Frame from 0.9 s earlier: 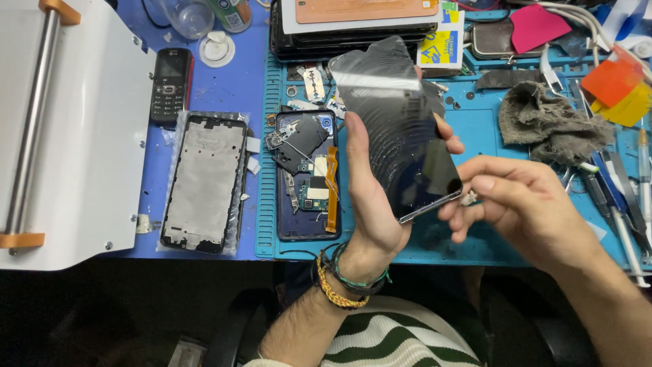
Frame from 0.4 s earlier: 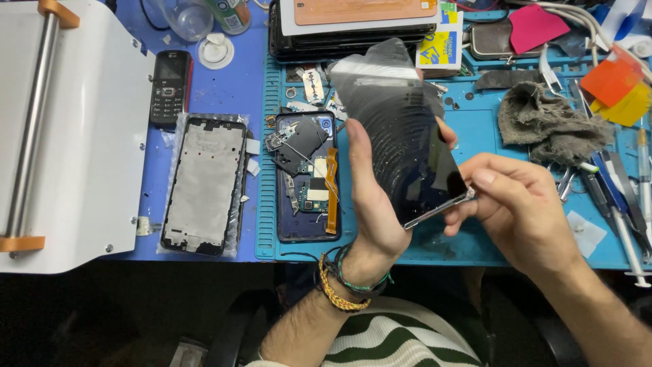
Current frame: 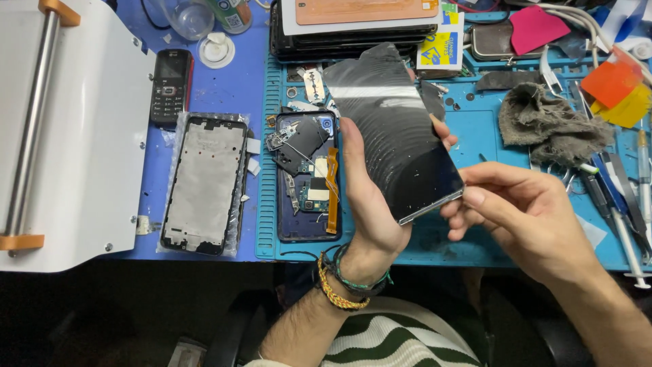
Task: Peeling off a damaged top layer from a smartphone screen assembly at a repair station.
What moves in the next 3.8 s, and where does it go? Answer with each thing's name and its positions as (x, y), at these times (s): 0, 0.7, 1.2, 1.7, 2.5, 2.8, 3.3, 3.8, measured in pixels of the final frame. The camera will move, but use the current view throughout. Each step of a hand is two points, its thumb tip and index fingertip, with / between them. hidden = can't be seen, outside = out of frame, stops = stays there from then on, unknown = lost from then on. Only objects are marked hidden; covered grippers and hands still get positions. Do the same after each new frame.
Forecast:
black smartphone screen assembly with loose film: (395, 138) (414, 143) (402, 133) (395, 135) (389, 136) (388, 136) (400, 138) (422, 137)
small dirty white wad: hidden hidden hidden hidden (471, 205) (473, 199) (476, 190) hidden
left hand: (338, 123)/(431, 127) (363, 121)/(451, 131) (358, 137)/(446, 140) (346, 137)/(434, 136) (338, 124)/(397, 75) (334, 129)/(413, 116) (350, 127)/(423, 85) (381, 138)/(464, 131)
right hand: (472, 194)/(451, 178) (460, 153)/(462, 179) (414, 212)/(412, 185) (416, 206)/(421, 202) (479, 153)/(462, 185) (468, 165)/(470, 161) (486, 138)/(460, 169) (471, 150)/(429, 157)

